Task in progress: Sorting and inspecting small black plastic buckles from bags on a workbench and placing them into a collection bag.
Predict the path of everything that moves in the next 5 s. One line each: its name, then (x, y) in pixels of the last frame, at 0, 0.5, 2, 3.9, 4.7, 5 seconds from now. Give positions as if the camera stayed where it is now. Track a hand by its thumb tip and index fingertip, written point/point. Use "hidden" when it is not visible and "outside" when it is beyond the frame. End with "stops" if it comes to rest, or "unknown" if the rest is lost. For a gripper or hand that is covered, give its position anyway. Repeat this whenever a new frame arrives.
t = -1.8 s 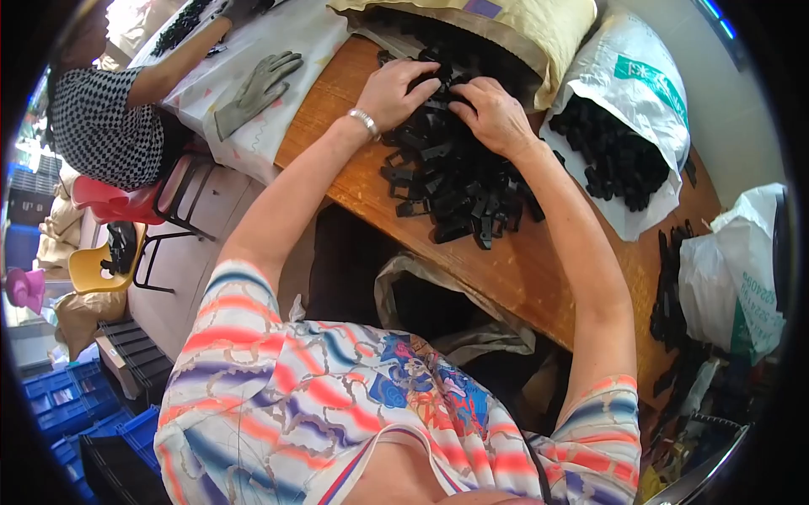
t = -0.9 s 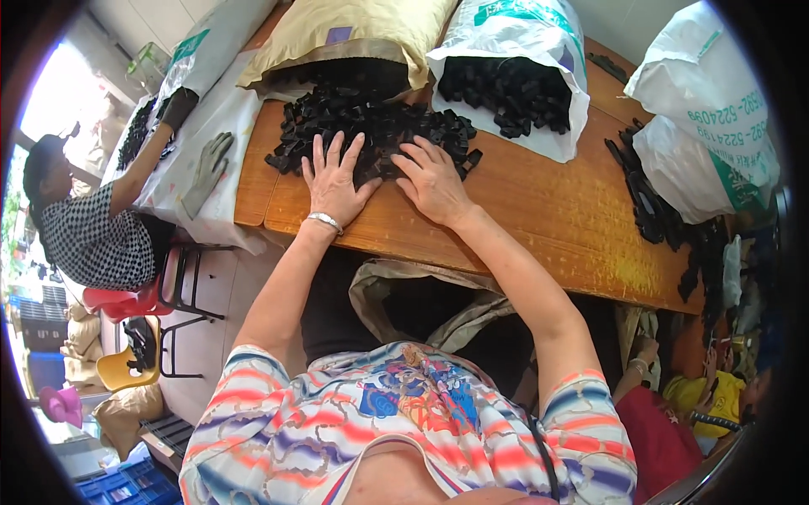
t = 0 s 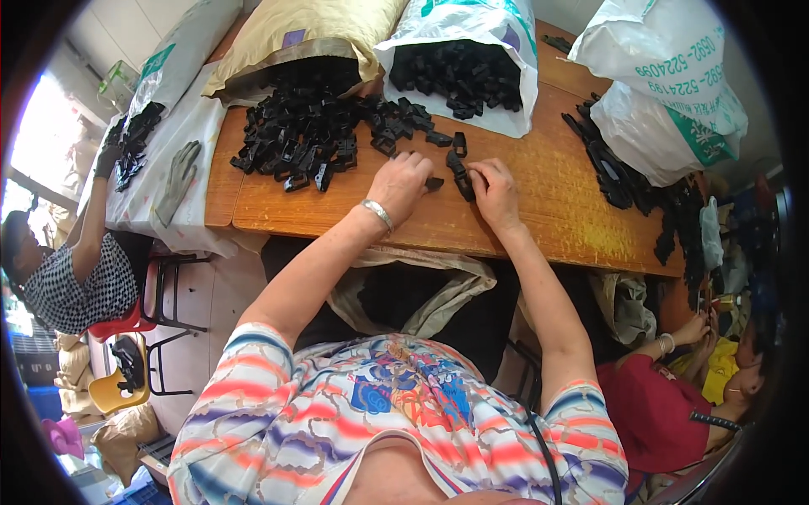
black plastic buckle frame: (432, 184) (416, 198) (421, 196) (420, 190) stops
black plastic buckle insert: hidden hidden hidden (455, 108) (431, 188) (424, 188)
black plastic buckle frame: (465, 187) (434, 161) (466, 169) (450, 143) stops
left hand: (424, 186)/(424, 176) (411, 210)/(407, 196) (413, 203)/(408, 188) (412, 197)/(412, 180) (414, 195)/(413, 179) (407, 191)/(415, 177)
right hand: (474, 172)/(472, 165) (436, 146)/(436, 136) (468, 178)/(466, 163) (453, 112)/(457, 106) (431, 193)/(425, 181) (435, 196)/(423, 179)

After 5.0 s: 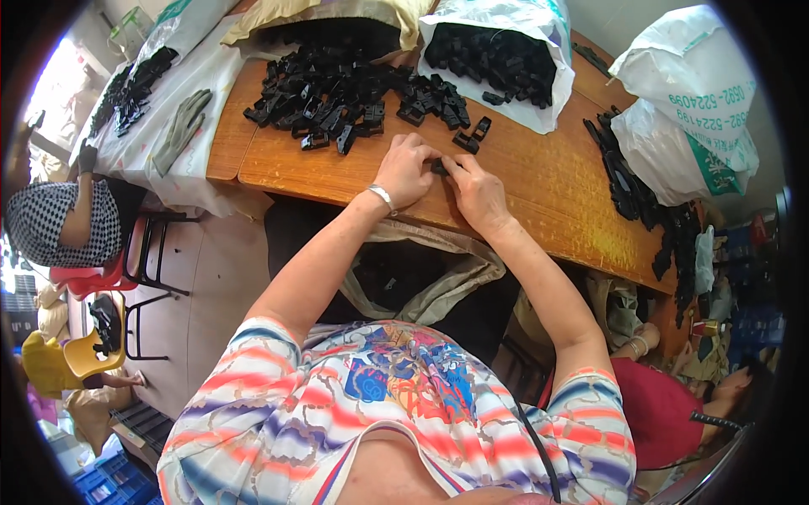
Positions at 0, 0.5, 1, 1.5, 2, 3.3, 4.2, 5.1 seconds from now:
black plastic buckle frame: (466, 143) (468, 145) (463, 157) (452, 159) (446, 154) hidden hidden hidden
black plastic buckle insert: (493, 97) (493, 97) (491, 101) (465, 142) (454, 157) hidden hidden hidden
black plastic buckle frame: (482, 129) (482, 129) (482, 129) (482, 129) (482, 129) (450, 178) (447, 174) (440, 175)
black plastic buckle insert: hidden hidden hidden hidden hidden (506, 96) (490, 140) (457, 180)
left hand: (426, 169)/(436, 156) (456, 150)/(462, 133) (449, 167)/(452, 166) (439, 163)/(439, 146) (439, 164)/(441, 147) (436, 187)/(442, 170) (436, 177)/(436, 161) (435, 184)/(435, 169)
right hand: (454, 178)/(445, 159) (418, 267)/(416, 257) (496, 96)/(497, 87) (465, 152)/(467, 136) (457, 166)/(454, 151) (516, 99)/(506, 91) (489, 147)/(492, 136) (456, 186)/(458, 172)

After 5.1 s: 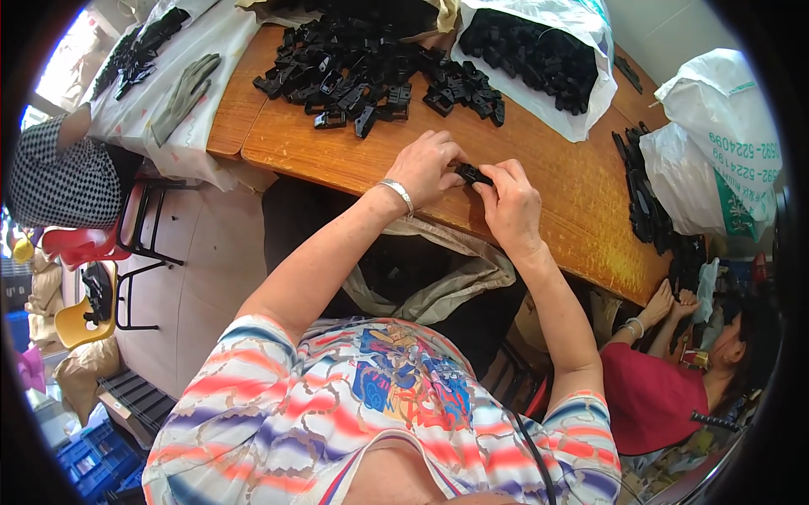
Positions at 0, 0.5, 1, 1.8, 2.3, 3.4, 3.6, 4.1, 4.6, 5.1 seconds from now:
black plastic buckle frame: (466, 172) (468, 171) (455, 212) hidden hidden hidden hidden hidden hidden hidden
black plastic buckle insert: (480, 178) (479, 175) (461, 215) hidden hidden hidden hidden hidden hidden hidden
black plastic buckle frame: hidden hidden hidden (471, 148) (459, 167) (449, 208) hidden hidden hidden hidden
black plastic buckle insert: hidden hidden hidden hidden (526, 106) (456, 212) hidden hidden hidden hidden
black plastic buckle frame: hidden hidden hidden hidden hidden hidden hidden (468, 161) (461, 158) (451, 155)
black plastic buckle insert: hidden hidden hidden hidden hidden (521, 112) (521, 112) (521, 111) (503, 136) (459, 158)
left hand: (456, 178)/(458, 162) (457, 179)/(459, 162) (442, 149)/(453, 133) (465, 155)/(469, 138) (450, 175)/(456, 148) (430, 126)/(449, 120) (436, 94)/(447, 85) (448, 162)/(459, 154) (449, 164)/(451, 145) (447, 164)/(450, 147)
right hand: (479, 184)/(483, 170) (480, 181)/(482, 167) (461, 224)/(466, 205) (531, 90)/(534, 81) (520, 106)/(523, 97) (454, 220)/(458, 200) (419, 285)/(418, 264) (520, 116)/(522, 107) (504, 147)/(505, 133) (475, 175)/(462, 150)

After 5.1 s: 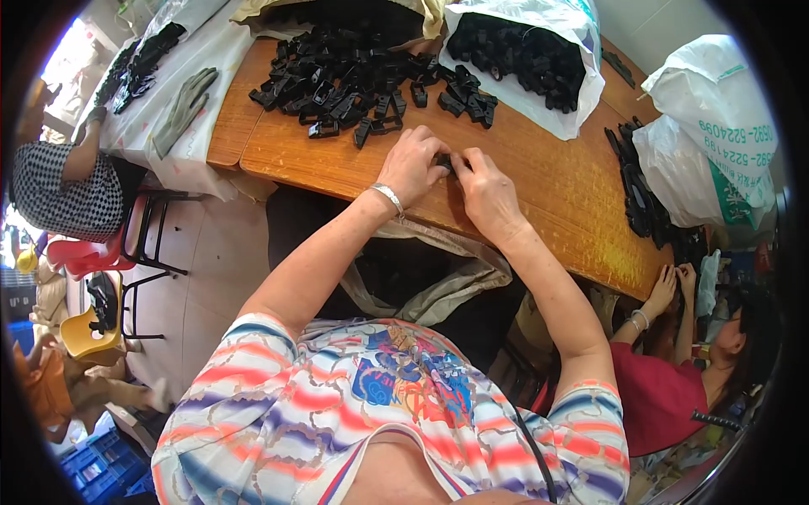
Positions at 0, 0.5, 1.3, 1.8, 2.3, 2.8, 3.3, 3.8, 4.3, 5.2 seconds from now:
black plastic buckle frame: hidden hidden hidden (465, 149) (460, 167) (452, 161) (457, 186) (447, 181) (437, 176) hidden
bunch of black plastic buckle inserts: hidden hidden (538, 78) (532, 89) (509, 120) stops
black plastic buckle insert: hidden hidden hidden hidden hidden (491, 163) (490, 173) (491, 178) (455, 180) hidden
left hand: (440, 170)/(442, 154) (450, 116)/(459, 100) (462, 158)/(463, 150) (462, 158)/(475, 140) (455, 176)/(471, 157) (453, 150)/(464, 134) (443, 190)/(452, 158) (459, 189)/(469, 167) (429, 185)/(438, 157) (368, 140)/(365, 120)
right hand: (468, 180)/(454, 156) (425, 280)/(421, 259) (545, 62)/(565, 64) (526, 78)/(537, 71) (518, 115)/(523, 104) (489, 172)/(494, 157) (485, 182)/(495, 170) (486, 184)/(494, 172) (455, 188)/(456, 172) (406, 273)/(406, 254)

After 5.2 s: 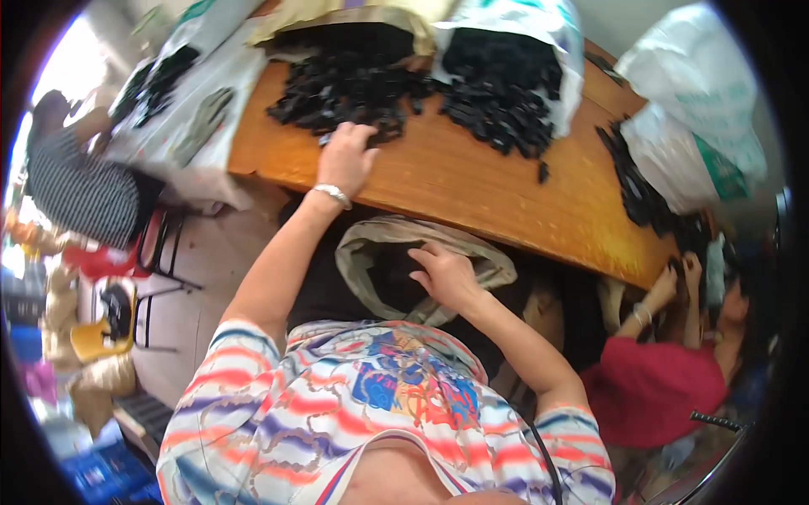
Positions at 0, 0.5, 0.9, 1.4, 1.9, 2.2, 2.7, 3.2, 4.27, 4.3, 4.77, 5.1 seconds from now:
black plastic buckle frame: hidden (424, 168) (461, 191) (453, 193) (445, 192) (433, 239) hidden hidden hidden hidden hidden hidden
black plastic buckle insert: (542, 172) (542, 173) (526, 188) (480, 189) (452, 194) (439, 241) hidden hidden hidden hidden hidden hidden
black plastic buckle frame: hidden (407, 143) (407, 143) (407, 143) (407, 143) (424, 157) (451, 183) (450, 183) (444, 185) (448, 190) hidden hidden
black plastic buckle insert: hidden hidden hidden hidden hidden hidden (510, 152) (489, 165) (452, 187) (455, 192) hidden hidden
black plastic buckle frame: hidden hidden hidden hidden hidden hidden hidden hidden hidden hidden (420, 106) (428, 124)
left hand: (375, 150)/(371, 131) (415, 166)/(412, 159) (446, 184)/(466, 175) (440, 196)/(442, 179) (439, 198)/(440, 182) (417, 172)/(424, 151) (444, 189)/(444, 171) (437, 187)/(440, 167) (436, 189)/(441, 179) (435, 190)/(441, 181) (408, 125)/(414, 120) (440, 151)/(441, 148)
right hand: (414, 274)/(414, 255) (538, 177)/(546, 165) (530, 187)/(528, 183) (480, 200)/(485, 186) (461, 204)/(456, 182) (445, 252)/(442, 233) (520, 156)/(514, 146) (495, 172)/(500, 155) (455, 197)/(454, 181) (456, 199)/(456, 184) (475, 195)/(474, 188) (476, 132)/(485, 122)

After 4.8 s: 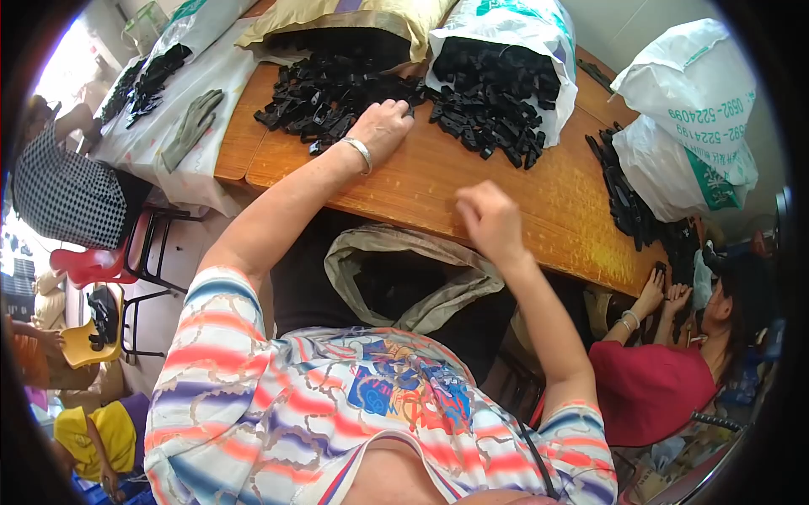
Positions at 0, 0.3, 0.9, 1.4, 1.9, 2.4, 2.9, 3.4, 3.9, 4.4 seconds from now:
black plastic buckle frame: (408, 112) (416, 131) (430, 169) (439, 189) (434, 183) (436, 183) (430, 181) hidden hidden hidden
black plastic buckle frame: hidden hidden (466, 171) (457, 165) (457, 165) (457, 165) (457, 165) (457, 167) (450, 178) (452, 176)
black plastic buckle insert: hidden hidden hidden (476, 138) (449, 179) (448, 186) (436, 184) hidden hidden hidden
black plastic buckle insert: hidden hidden hidden hidden hidden hidden hidden hidden (482, 138) (479, 165)
left hand: (396, 131)/(402, 127) (428, 158)/(429, 156) (428, 173)/(427, 156) (427, 194)/(433, 178) (427, 192)/(429, 175) (428, 193)/(428, 178) (426, 189)/(426, 174) (443, 173)/(440, 157) (435, 186)/(433, 171) (439, 181)/(437, 168)
right hand: (463, 204)/(462, 196) (464, 139)/(473, 129) (465, 179)/(471, 168) (474, 142)/(480, 133) (449, 187)/(451, 172) (444, 190)/(446, 176) (443, 195)/(439, 173) (439, 241)/(442, 230) (489, 161)/(490, 153) (478, 173)/(488, 167)

